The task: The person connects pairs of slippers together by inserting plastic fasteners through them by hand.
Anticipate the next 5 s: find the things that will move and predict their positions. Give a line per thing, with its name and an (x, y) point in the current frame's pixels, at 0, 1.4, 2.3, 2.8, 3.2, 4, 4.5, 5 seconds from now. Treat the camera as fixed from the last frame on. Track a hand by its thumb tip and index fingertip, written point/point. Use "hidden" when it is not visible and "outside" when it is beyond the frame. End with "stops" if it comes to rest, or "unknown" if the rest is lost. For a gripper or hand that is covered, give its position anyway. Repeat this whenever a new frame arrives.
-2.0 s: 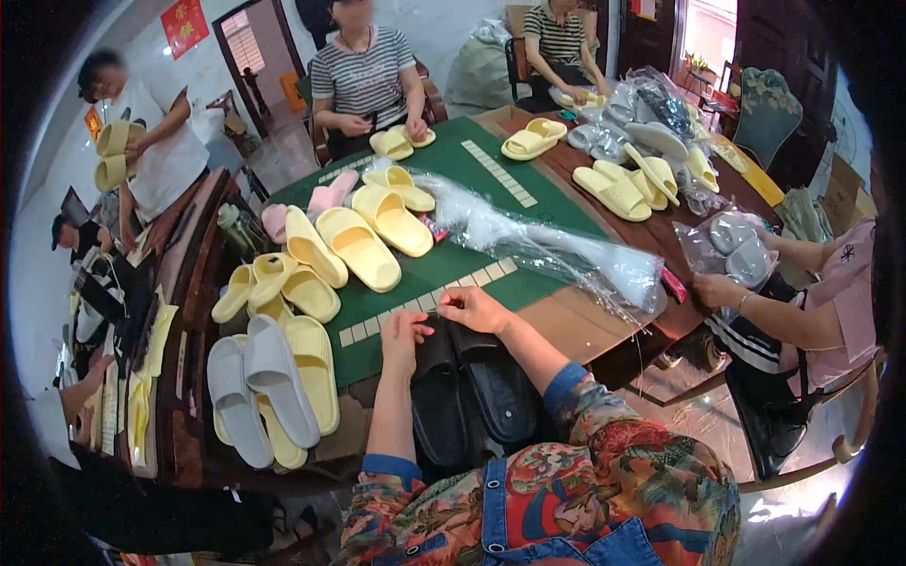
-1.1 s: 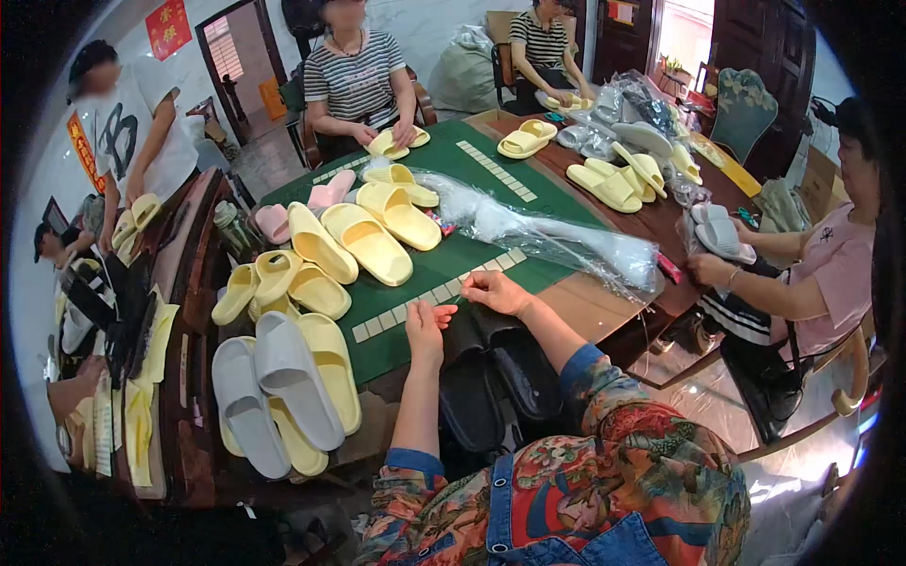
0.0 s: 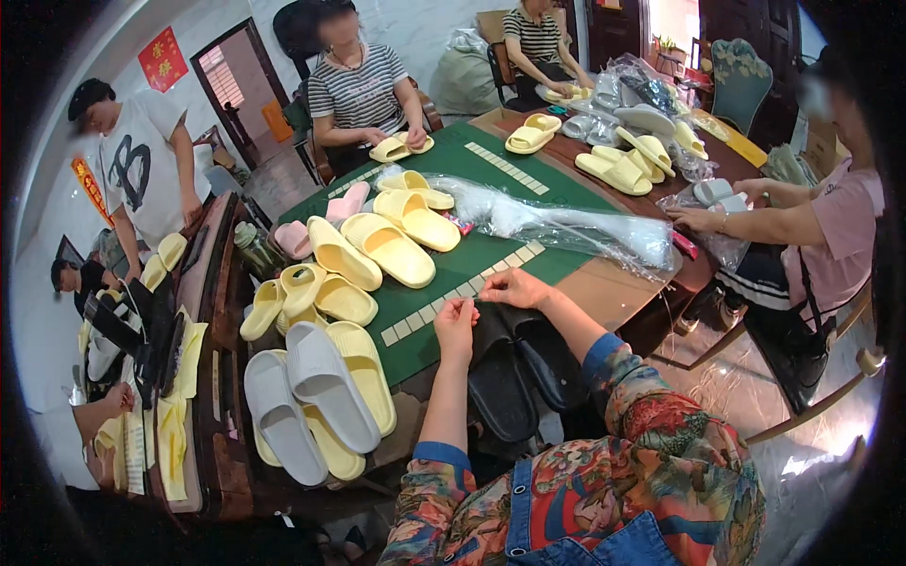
left hand: (469, 299)/(469, 301) (472, 303)/(474, 305) (469, 304)/(468, 304) (468, 302)/(474, 307) (473, 301)/(474, 306) (439, 302)/(427, 301) (506, 339)/(499, 334) (514, 382)/(497, 369)

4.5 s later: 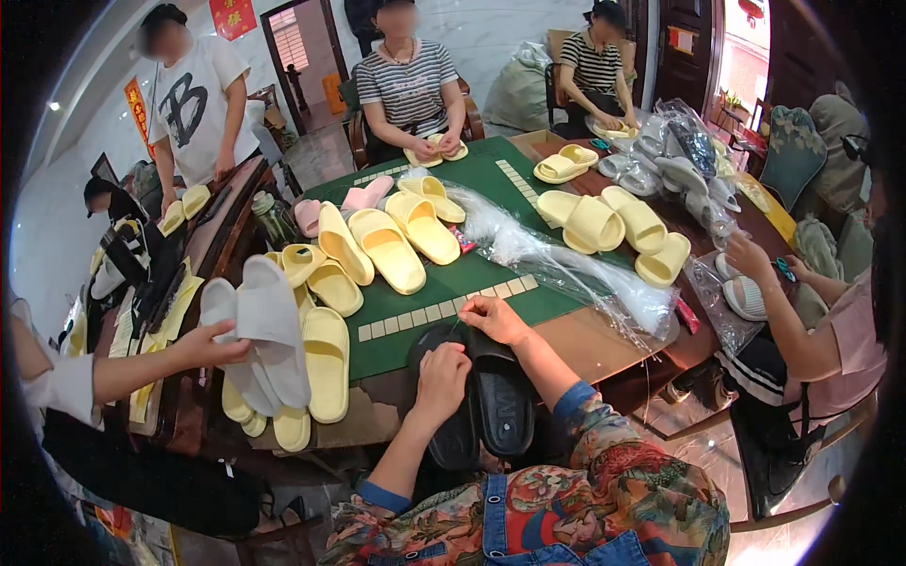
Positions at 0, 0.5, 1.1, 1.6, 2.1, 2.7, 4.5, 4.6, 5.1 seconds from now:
pair of black slippers: (478, 396) (471, 386) (443, 379) (401, 388) (383, 379) (271, 354) stops
left hand: (469, 366)/(463, 359) (467, 409)/(454, 392) (443, 360)/(427, 356) (405, 367)/(392, 366) (379, 360)/(365, 350) (280, 347)/(259, 338) (458, 333)/(441, 314) stops
right hand: (461, 317)/(463, 317) (463, 313)/(465, 315) (515, 275)/(512, 277) (502, 312)/(506, 312) (503, 311)/(506, 309) (501, 314)/(505, 314) (505, 305)/(504, 305) (509, 302)/(509, 302) (660, 211)/(684, 207)

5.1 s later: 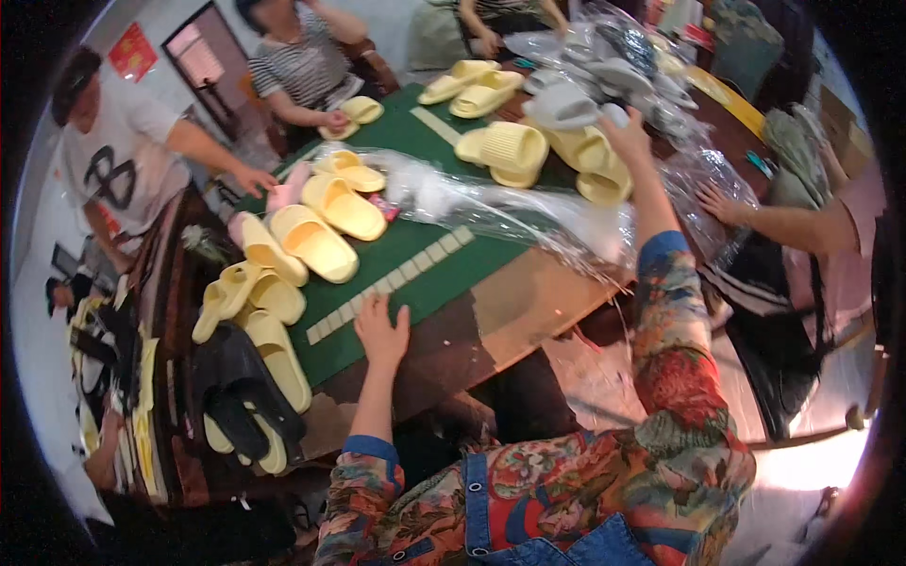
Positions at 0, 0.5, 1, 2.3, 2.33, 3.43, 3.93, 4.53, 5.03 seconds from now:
pair of light gray slippers: (578, 108) (574, 117) (566, 118) (416, 364) (417, 360) (393, 348) stops
left hand: (404, 311)/(384, 296) (406, 312)/(385, 298) (406, 313)/(386, 299) (381, 373)/(376, 367) (380, 376)/(373, 372) (398, 331)/(380, 330) (401, 336)/(377, 337) (394, 327)/(363, 323) (398, 328)/(367, 322)
right hand: (600, 120)/(628, 111) (592, 125)/(604, 129) (596, 126)/(596, 122) (419, 293)/(395, 293) (413, 286)/(390, 287) (520, 380)/(523, 365) (510, 390)/(512, 369) (512, 397)/(509, 378) (532, 411)/(529, 394)

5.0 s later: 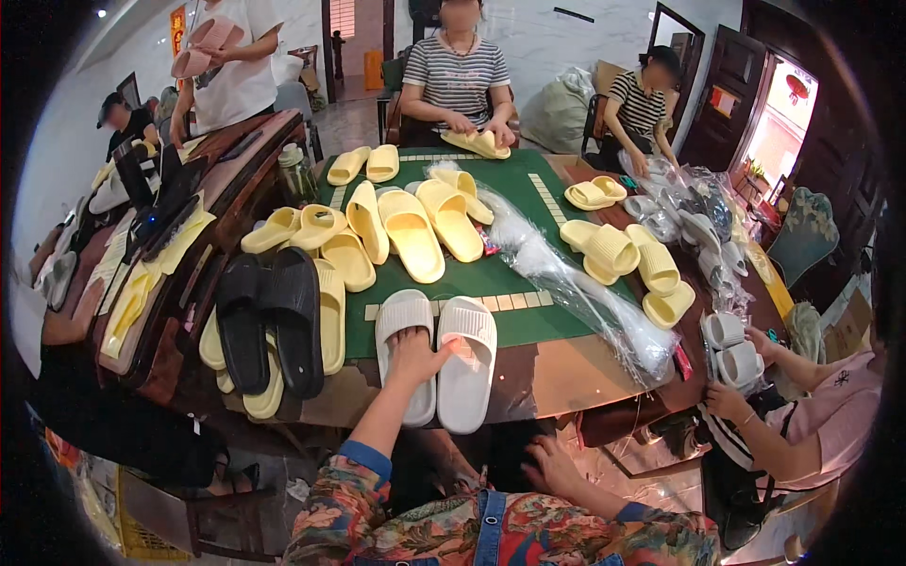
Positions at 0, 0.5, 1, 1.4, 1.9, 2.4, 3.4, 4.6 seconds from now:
left hand: (455, 346)/(423, 328) (431, 363)/(425, 359) (424, 356)/(420, 345) (430, 359)/(425, 348) (434, 362)/(425, 360) (438, 363)/(434, 359) (419, 356)/(419, 355) (426, 359)/(425, 357)
right hand: (527, 469)/(532, 453) (467, 390)/(465, 374) (445, 369)/(443, 356) (447, 363)/(451, 358) (450, 383)/(455, 375) (451, 359)/(456, 354) (433, 358)/(435, 351) (433, 348)/(433, 351)

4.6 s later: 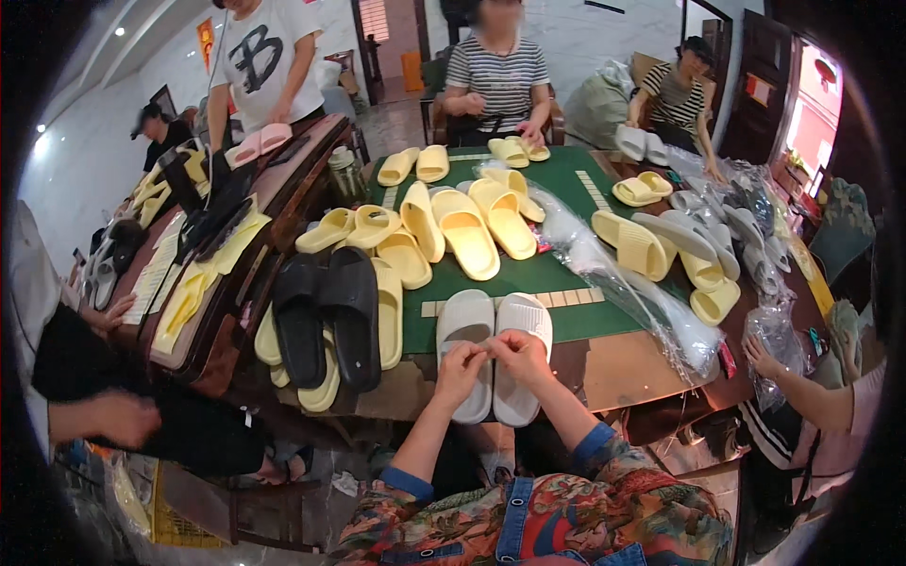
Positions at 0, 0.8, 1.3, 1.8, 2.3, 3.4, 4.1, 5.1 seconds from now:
pair of light gray slippers: (493, 355) (493, 355) (493, 355) (492, 353) (489, 346) (440, 338) stops
thin plastic fastener: hidden hidden hidden hidden hidden (531, 225) (531, 235) (549, 318)
left hand: (481, 354)/(480, 352) (480, 355)/(482, 350) (481, 358)/(478, 347) (488, 350)/(472, 335) (494, 320)/(474, 316) (530, 403)/(531, 387) (541, 381)/(538, 364) (536, 380)/(534, 367)
right hand: (489, 343)/(488, 346) (502, 327)/(512, 314) (603, 481)/(609, 447) (605, 453)/(629, 375) (595, 336)/(595, 309) (529, 231)/(535, 235) (532, 241)/(538, 242) (550, 321)/(558, 326)

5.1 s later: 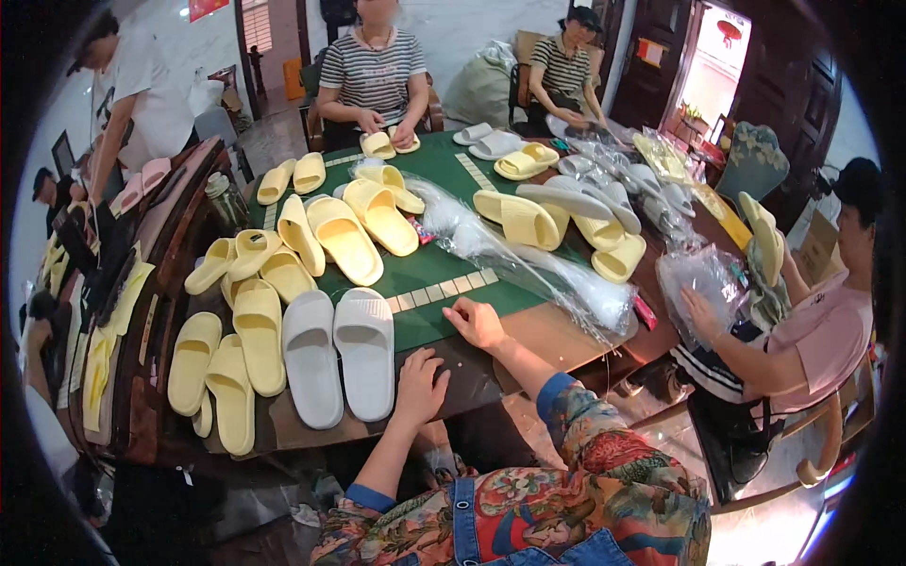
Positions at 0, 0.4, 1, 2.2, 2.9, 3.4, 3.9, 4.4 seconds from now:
pair of large light gray slippers: (578, 198) (578, 198) (578, 198) (510, 291) (435, 333) (467, 349) (472, 350) (472, 358)
thin plastic fastener: (444, 310) (439, 314) hidden hidden hidden hidden (515, 274) (451, 286)
left hand: (445, 375)/(439, 362) (442, 384)/(438, 368) (437, 397)/(428, 382) (363, 325)/(369, 314) (319, 356)/(369, 335) (426, 402)/(406, 375) (438, 390)/(426, 363) (444, 343)/(430, 315)
right hand: (445, 312)/(456, 316) (439, 319)/(449, 319) (606, 226)/(630, 214) (600, 273)/(595, 252) (509, 277)/(490, 270) (526, 287)/(536, 261) (523, 274)/(519, 266) (452, 291)/(456, 289)

